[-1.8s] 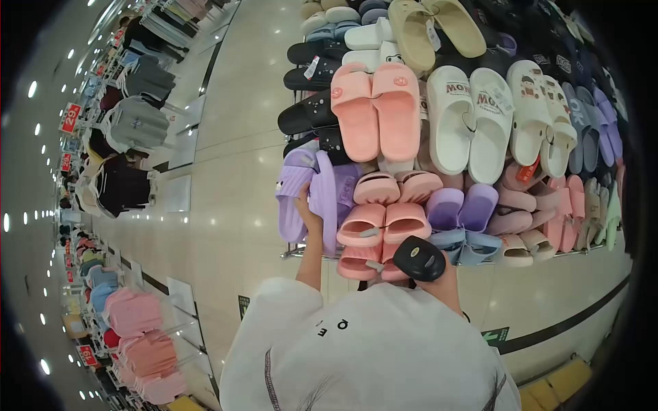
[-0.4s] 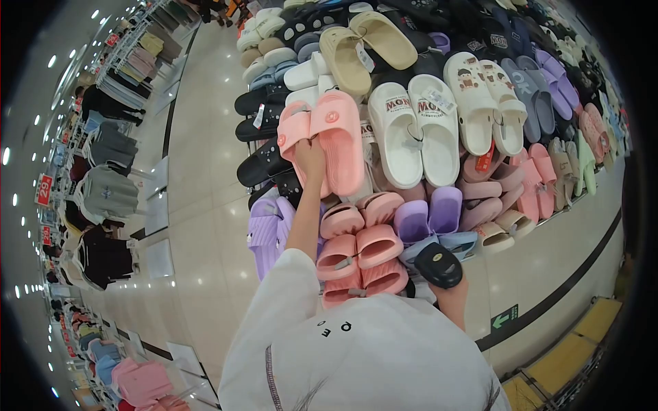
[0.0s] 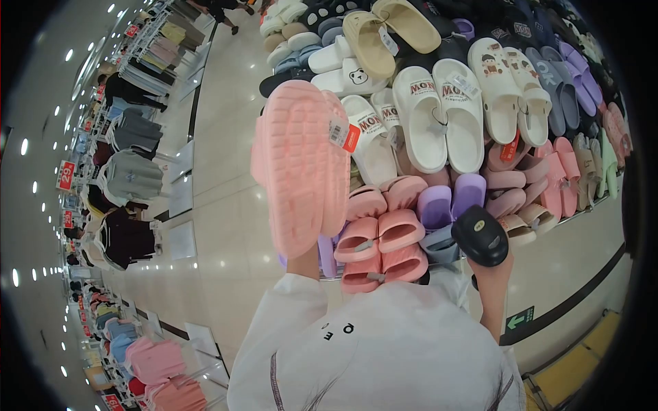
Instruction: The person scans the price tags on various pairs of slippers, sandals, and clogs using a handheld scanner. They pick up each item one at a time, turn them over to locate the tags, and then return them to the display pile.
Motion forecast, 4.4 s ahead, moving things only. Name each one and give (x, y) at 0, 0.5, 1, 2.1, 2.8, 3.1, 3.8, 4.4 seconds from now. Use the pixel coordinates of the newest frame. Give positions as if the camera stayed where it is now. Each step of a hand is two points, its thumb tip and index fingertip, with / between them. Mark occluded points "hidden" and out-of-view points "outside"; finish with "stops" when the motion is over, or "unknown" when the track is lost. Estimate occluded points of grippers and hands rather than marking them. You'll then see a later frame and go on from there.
black handheld barcode scanner: (480, 236) (427, 220) (421, 217) (429, 229) (475, 243) (456, 242) (506, 238) (505, 214)
pair of pink slides with round badges: (300, 167) (327, 201) (328, 212) (328, 184) (346, 128) stops
left hand: (306, 131)/(310, 125) (332, 165)/(335, 155) (331, 175)/(334, 165) (303, 172)/(310, 160) (349, 128)/(349, 132) (431, 139)/(420, 129) (443, 122)/(435, 111) (460, 161)/(447, 133)
right hand: (467, 254)/(485, 233) (420, 240)/(441, 209) (416, 234)/(438, 197) (423, 245)/(443, 219) (468, 258)/(486, 242) (452, 257)/(470, 241) (494, 252)/(511, 237) (493, 228)/(516, 213)

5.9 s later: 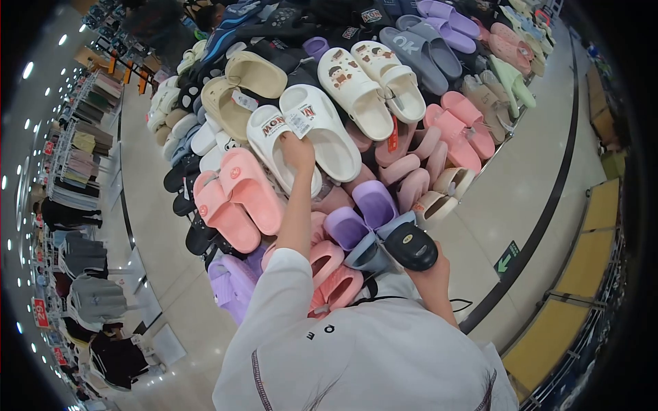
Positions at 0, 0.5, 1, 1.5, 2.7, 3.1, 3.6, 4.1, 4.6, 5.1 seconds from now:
black handheld barcode scanner: (411, 247) (432, 249) (467, 213) (507, 182) (505, 168) (506, 175) (507, 168) (501, 169) (502, 173) (519, 180)
pair of white slides with MON lettering: (303, 139) (314, 147) (305, 150) stops
pair of cream clogs with cartoon prints: (371, 87) (371, 87) (371, 81) (365, 87) (375, 106) (347, 92) (377, 77) (366, 81) (380, 70) (380, 70)
left hand: (302, 136)/(288, 131) (333, 151)/(309, 144) (400, 109)/(374, 108) (375, 86)/(359, 84) (348, 103)/(343, 100) (345, 78)/(339, 80) (381, 77)/(362, 76) (371, 84)/(354, 93) (421, 107)/(404, 101) (481, 143)/(471, 143)
right hand: (404, 264)/(420, 246) (426, 267)/(439, 250) (465, 230)/(475, 214) (505, 195)/(511, 182) (503, 184)/(507, 157) (504, 187)/(508, 168) (503, 179)/(508, 165) (499, 184)/(502, 165) (500, 184)/(505, 171) (517, 191)/(522, 179)

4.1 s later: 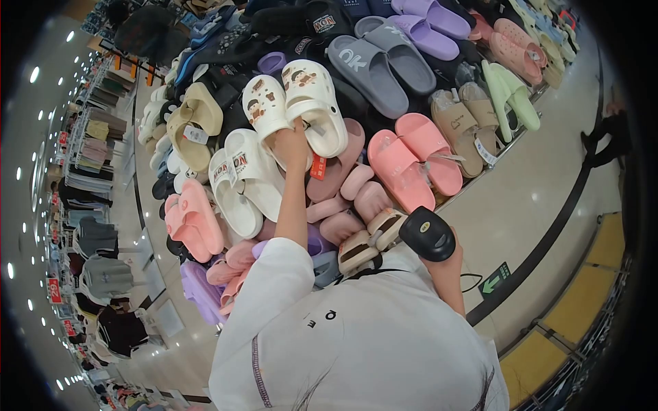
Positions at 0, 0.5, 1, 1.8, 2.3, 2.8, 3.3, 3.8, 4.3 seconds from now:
black handheld barcode scanner: (428, 234) (429, 239) (461, 246) (465, 230) (488, 222) (466, 224) (421, 256) (408, 285) (467, 252)
pair of coral pink slides: (414, 162) (414, 162) (414, 162) (417, 163) (415, 138) (408, 139) (361, 181) (321, 204) (393, 167)
left hand: (297, 118)/(287, 125) (334, 153)/(315, 146) (438, 182)/(429, 178) (407, 170)/(430, 132) (418, 159)/(448, 140) (388, 172)/(435, 169) (331, 220)/(369, 225) (300, 236)/(315, 229) (387, 183)/(421, 167)
right hand: (417, 253)/(432, 229) (420, 252)/(435, 236) (451, 260)/(466, 245) (457, 244)/(472, 228) (478, 237)/(493, 224) (455, 243)/(472, 219) (402, 278)/(425, 247) (391, 299)/(410, 281) (460, 265)/(474, 250)

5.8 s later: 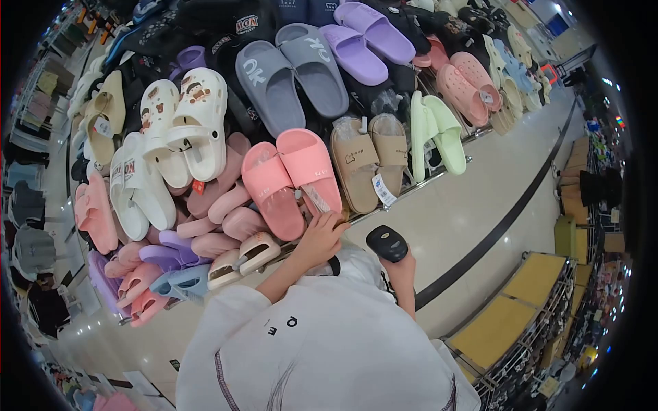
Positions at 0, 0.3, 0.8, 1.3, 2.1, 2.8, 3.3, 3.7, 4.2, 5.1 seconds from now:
black handheld barcode scanner: (388, 244) (382, 249) (404, 231) (414, 202) (402, 187) (405, 218) (444, 197) (476, 173) (477, 164) (467, 170)
left hand: (337, 241)/(346, 225) (334, 239)/(340, 228) (366, 221)/(365, 214) (383, 201)/(371, 202) (379, 198)/(377, 200) (378, 216)/(374, 211) (421, 198)/(418, 199) (434, 164)/(420, 152) (427, 158)/(424, 157) (433, 147)/(434, 139)
right hand: (382, 259)/(394, 247) (375, 263)/(388, 251) (398, 243)/(410, 232) (418, 214)/(423, 199) (408, 200)/(410, 182) (405, 233)/(415, 221) (443, 209)/(450, 198) (476, 185)/(481, 174) (478, 175)/(480, 164) (469, 181)/(470, 169)

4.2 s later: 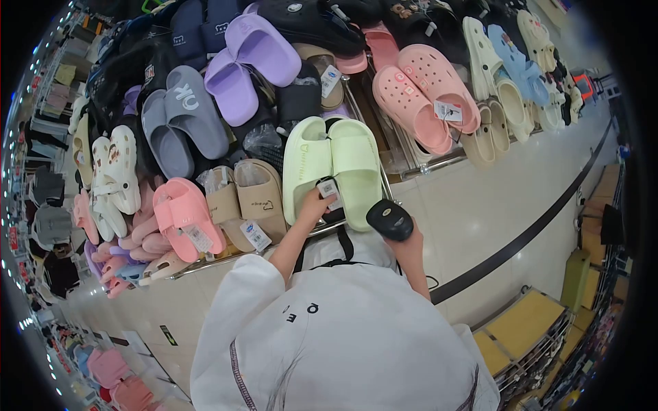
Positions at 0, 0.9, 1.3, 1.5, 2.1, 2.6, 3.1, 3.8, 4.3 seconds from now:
black handheld barcode scanner: (390, 221) (353, 233) (345, 237) (351, 245) (349, 249) (349, 239) (430, 218) (493, 186) (497, 169)
left hand: (333, 199)/(333, 196) (317, 195)/(329, 181) (313, 192)/(330, 196) (315, 197)/(328, 206) (314, 199)/(326, 198) (316, 215)/(329, 215) (387, 194)/(389, 185) (442, 124)/(445, 116) (439, 130)/(431, 128)
right hand: (385, 236)/(397, 220) (349, 249)/(362, 231) (339, 255)/(354, 238) (342, 260)/(358, 247) (340, 263)/(356, 251) (341, 254)/(357, 242) (422, 231)/(436, 220) (491, 201)/(497, 188) (495, 182)/(501, 169)

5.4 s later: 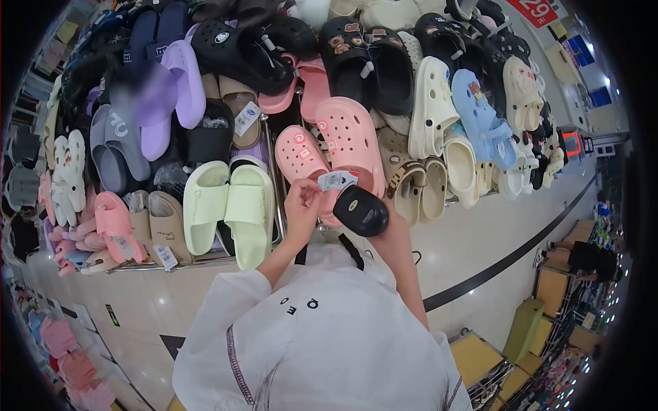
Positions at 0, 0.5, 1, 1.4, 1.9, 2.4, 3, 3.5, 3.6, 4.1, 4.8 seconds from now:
black handheld barcode scanner: (361, 211) (379, 221) (453, 230) (497, 228) (501, 220) (521, 188) (518, 163) (521, 182) (521, 193) (528, 197) (527, 198)
pair of blue clogs with bear charms: (482, 120) (482, 120) (482, 120) (482, 120) (492, 125) (499, 127) (493, 121) (498, 129) (500, 129) (504, 130) (483, 122)
left hand: (318, 195)/(315, 187) (321, 188)/(315, 183) (444, 189)/(445, 181) (497, 160)/(508, 152) (502, 153)/(504, 147) (509, 135)/(505, 142) (502, 138)/(499, 145) (500, 160)/(498, 158) (503, 162)/(501, 156) (509, 158)/(507, 150) (484, 124)/(474, 114)
right hand: (364, 226)/(374, 207) (376, 235)/(388, 217) (449, 240)/(458, 229) (493, 236)/(500, 228) (497, 228)/(504, 220) (516, 197)/(523, 190) (516, 174)/(525, 162) (517, 190)/(524, 180) (518, 201)/(524, 191) (527, 205)/(530, 196) (526, 206)/(529, 196)

